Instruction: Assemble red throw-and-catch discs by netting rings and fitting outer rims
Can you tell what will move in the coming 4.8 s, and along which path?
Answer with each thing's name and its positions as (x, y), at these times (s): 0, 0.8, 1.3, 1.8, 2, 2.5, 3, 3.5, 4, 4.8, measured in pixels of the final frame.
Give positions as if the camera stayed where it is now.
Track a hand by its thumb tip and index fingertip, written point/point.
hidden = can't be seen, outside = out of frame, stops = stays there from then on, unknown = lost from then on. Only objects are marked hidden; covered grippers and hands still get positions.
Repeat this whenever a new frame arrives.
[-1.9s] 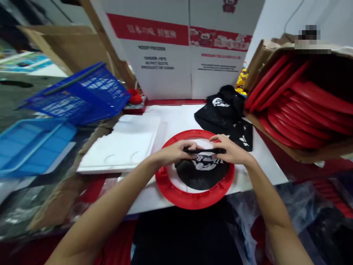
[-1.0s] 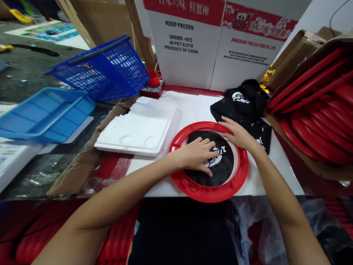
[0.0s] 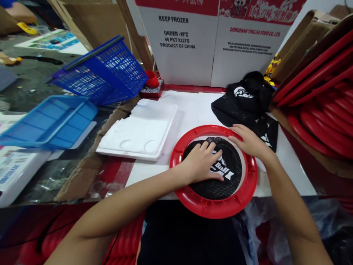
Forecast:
red plastic ring: (213, 172) (212, 172) (214, 182) (212, 187) (213, 187) (213, 185) (213, 186) (211, 188) (210, 172) (215, 158)
black Throw Ball mesh net: (212, 168) (213, 170) (212, 167) (212, 169) (211, 169) (211, 170) (211, 170) (211, 171) (209, 158) (210, 154)
left hand: (225, 179)/(222, 151) (215, 145)/(214, 140) (213, 139)/(214, 138) (209, 141)/(208, 140) (209, 140)/(208, 141) (208, 142)/(209, 143) (208, 142)/(208, 144) (208, 139)/(207, 140) (206, 179)/(210, 179) (218, 181)/(218, 179)
right hand: (232, 140)/(229, 132) (222, 147)/(222, 147) (217, 138)/(215, 140) (215, 138)/(214, 141) (215, 139)/(216, 144) (214, 139)/(218, 143) (215, 140)/(218, 142) (213, 138)/(215, 136) (229, 177)/(225, 164) (225, 179)/(222, 179)

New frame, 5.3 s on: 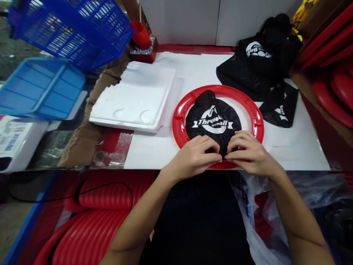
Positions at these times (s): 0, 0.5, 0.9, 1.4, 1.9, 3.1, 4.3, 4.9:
red plastic ring: (218, 127) (221, 129) (224, 177) (211, 171) (210, 171) (223, 145) (208, 154) (209, 155)
black Throw Ball mesh net: (213, 124) (214, 125) (221, 163) (209, 154) (209, 148) (217, 134) (208, 146) (209, 145)
left hand: (217, 158)/(221, 160) (217, 154)/(217, 151) (197, 150)/(211, 141) (214, 133)/(216, 127) (215, 117)/(215, 118) (196, 115)/(195, 115) (217, 107)/(220, 109) (215, 104)/(221, 107)
right hand: (231, 158)/(225, 161) (231, 170)/(225, 172) (212, 185)/(207, 182) (218, 128)/(219, 130) (218, 118)/(219, 121) (245, 102)/(245, 105) (224, 108)/(222, 111) (223, 105)/(222, 109)

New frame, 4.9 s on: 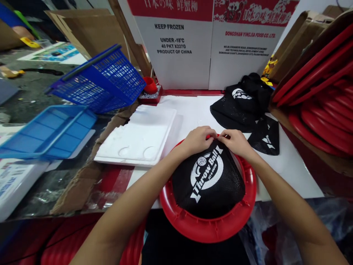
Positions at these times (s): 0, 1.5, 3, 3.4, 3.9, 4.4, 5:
red plastic ring: (208, 188) (217, 181) (209, 186) stops
black Throw Ball mesh net: (208, 177) (216, 171) (207, 176) stops
left hand: (211, 138)/(216, 140) (215, 152)/(220, 149) (196, 139)/(202, 141) (204, 140)/(208, 143) (202, 138)/(206, 138) (204, 140)/(209, 141) (203, 139)/(207, 141)
right hand: (218, 138)/(218, 141) (231, 138)/(229, 140) (226, 142)/(225, 144) (221, 139)/(221, 144) (216, 138)/(215, 140) (210, 137)/(209, 140) (218, 138)/(216, 140)

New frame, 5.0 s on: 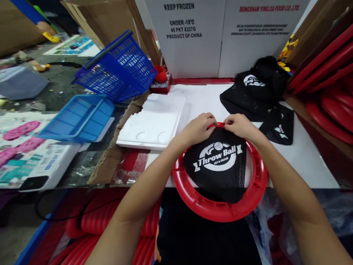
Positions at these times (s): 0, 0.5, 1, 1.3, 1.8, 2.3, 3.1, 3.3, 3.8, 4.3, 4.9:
red plastic ring: (220, 172) (231, 181) (224, 172) (225, 172) (227, 175) (229, 173) (228, 175) (227, 175) (229, 175) stops
black Throw Ball mesh net: (216, 162) (232, 171) (227, 163) (227, 162) (230, 164) (232, 162) (231, 164) (230, 164) (232, 163) (231, 162) (234, 161)
left hand: (213, 127)/(217, 128) (221, 143)/(220, 141) (218, 138)/(217, 135) (222, 135)/(220, 134) (219, 131)/(219, 132) (217, 127)/(220, 127) (213, 131)/(220, 132) (214, 133)/(220, 134) (213, 132)/(218, 130) stops
right hand: (228, 126)/(225, 128) (233, 143)/(225, 136) (233, 140)/(229, 137) (230, 139)/(228, 137) (234, 134)/(234, 135) (233, 130)/(236, 130) (229, 127)/(230, 129) (230, 127)/(231, 128) (224, 130)/(224, 132) (225, 126)/(227, 130) (223, 127)/(224, 129)

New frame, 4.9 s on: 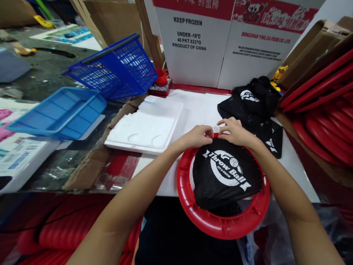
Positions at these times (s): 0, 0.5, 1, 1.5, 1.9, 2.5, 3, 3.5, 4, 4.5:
red plastic ring: (223, 185) (222, 185) (228, 189) (227, 189) (226, 185) (218, 169) (215, 167) (212, 171) (208, 171) (207, 173)
black Throw Ball mesh net: (227, 172) (225, 171) (231, 177) (230, 176) (229, 173) (223, 165) (220, 162) (218, 165) (215, 166) (213, 167)
left hand: (209, 141)/(212, 139) (210, 135)/(212, 135) (219, 143)/(220, 145) (214, 144)/(212, 145) (216, 143)/(216, 143) (215, 146)/(211, 139) (210, 140)/(210, 136) (204, 132)/(205, 134) (220, 139)/(222, 139) (220, 132)/(220, 135)
right hand: (218, 137)/(219, 138) (214, 138)/(211, 140) (226, 139)/(222, 140) (219, 138)/(216, 140) (222, 135)/(220, 139) (237, 134)/(234, 136) (223, 134)/(221, 134) (227, 134)/(226, 136) (228, 137)/(226, 136) (230, 135)/(229, 138)

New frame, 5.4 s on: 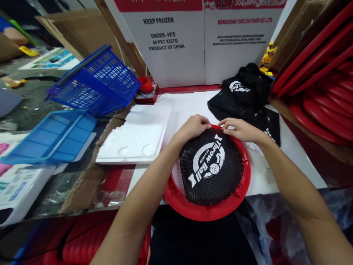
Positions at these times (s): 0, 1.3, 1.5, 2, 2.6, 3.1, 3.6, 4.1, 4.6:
red plastic ring: (206, 172) (212, 179) (210, 189) (211, 194) (212, 187) (209, 190) (208, 189) (208, 187) (210, 186)
black Throw Ball mesh net: (210, 165) (218, 172) (216, 181) (215, 188) (217, 180) (213, 182) (212, 181) (214, 179) (215, 178)
left hand: (210, 125)/(211, 127) (198, 139)/(198, 137) (206, 147)/(206, 142) (205, 148)/(203, 147) (202, 139)/(204, 138) (192, 142)/(201, 143) (204, 140)/(208, 141) (209, 139)/(210, 140) (204, 139)/(207, 142)
right hand: (223, 130)/(224, 135) (226, 135)/(227, 138) (221, 135)/(218, 133) (214, 151)/(214, 150) (214, 140)/(216, 140) (210, 139)/(211, 141) (216, 143)/(217, 144) (218, 137)/(221, 139) (218, 139)/(218, 141)

